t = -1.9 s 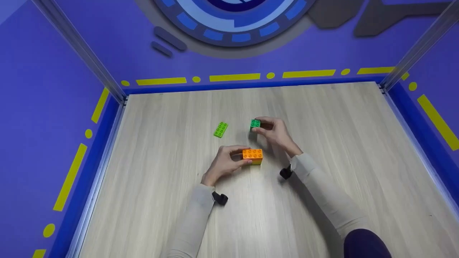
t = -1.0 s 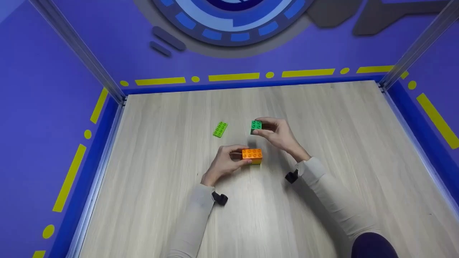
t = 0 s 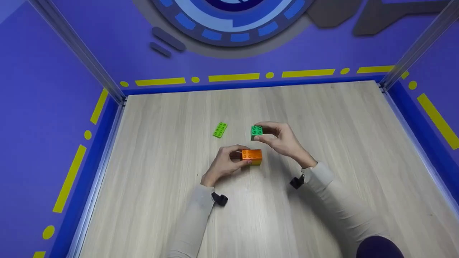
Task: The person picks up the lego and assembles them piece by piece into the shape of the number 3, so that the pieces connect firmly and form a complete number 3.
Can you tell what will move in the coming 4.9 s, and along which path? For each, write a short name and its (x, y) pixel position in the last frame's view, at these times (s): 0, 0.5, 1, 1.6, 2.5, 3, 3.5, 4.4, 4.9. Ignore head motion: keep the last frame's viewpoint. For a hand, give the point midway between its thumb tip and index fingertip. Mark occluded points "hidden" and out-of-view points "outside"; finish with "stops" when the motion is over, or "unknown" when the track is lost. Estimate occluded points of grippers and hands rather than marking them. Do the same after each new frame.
dark green square brick: (257, 131) (257, 134) (257, 138) (258, 141) (258, 144) (258, 146) stops
right hand: (256, 135) (256, 138) (257, 142) (257, 145) (257, 148) (258, 150) stops

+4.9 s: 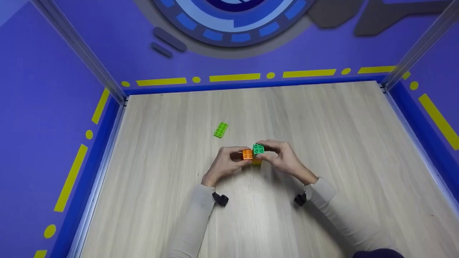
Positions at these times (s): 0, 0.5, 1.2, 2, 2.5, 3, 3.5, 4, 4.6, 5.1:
left hand: (254, 159) (254, 159) (254, 159) (254, 159) (254, 159) (254, 159) (253, 159) (246, 154) (236, 141) (228, 131)

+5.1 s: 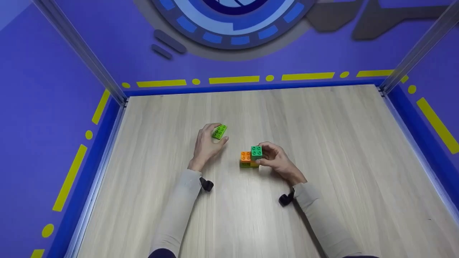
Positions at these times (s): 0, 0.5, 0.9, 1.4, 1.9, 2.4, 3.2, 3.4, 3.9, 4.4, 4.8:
lime green flat plate: (220, 132) (220, 132) (221, 131) (220, 131) (221, 131) (220, 132) (230, 135) (233, 135) (233, 136) (238, 138) (243, 141)
left hand: (227, 133) (226, 131) (225, 132) (226, 131) (226, 132) (225, 133) (237, 137) (240, 138) (240, 138) (245, 141) (250, 145)

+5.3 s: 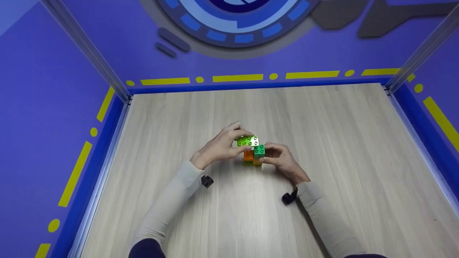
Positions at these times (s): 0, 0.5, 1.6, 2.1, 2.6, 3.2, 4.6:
lime green flat plate: (248, 141) (251, 143) (254, 146) stops

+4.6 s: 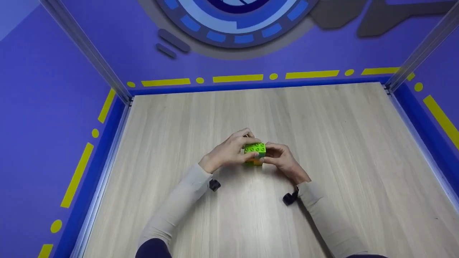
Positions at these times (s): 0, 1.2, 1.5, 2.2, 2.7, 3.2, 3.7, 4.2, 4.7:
dark green square brick: (261, 155) (261, 155) (261, 154) (261, 154) (262, 155) (260, 154) (260, 154) (260, 154) (259, 145)
lime green flat plate: (255, 148) (255, 148) (256, 148) (255, 148) (255, 148) (255, 148) (255, 148) (255, 147) (255, 137)
left hand: (262, 151) (266, 150) (265, 150) (265, 150) (263, 151) (255, 151) (250, 156) (250, 157) (250, 149)
right hand: (261, 157) (261, 157) (262, 156) (262, 157) (261, 156) (261, 156) (261, 156) (264, 156) (264, 147)

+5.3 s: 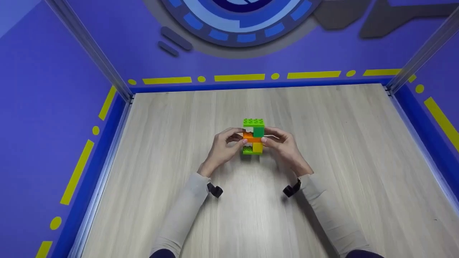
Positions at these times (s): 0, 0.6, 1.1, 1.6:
dark green square brick: (259, 132) (259, 125) (254, 122) (253, 124)

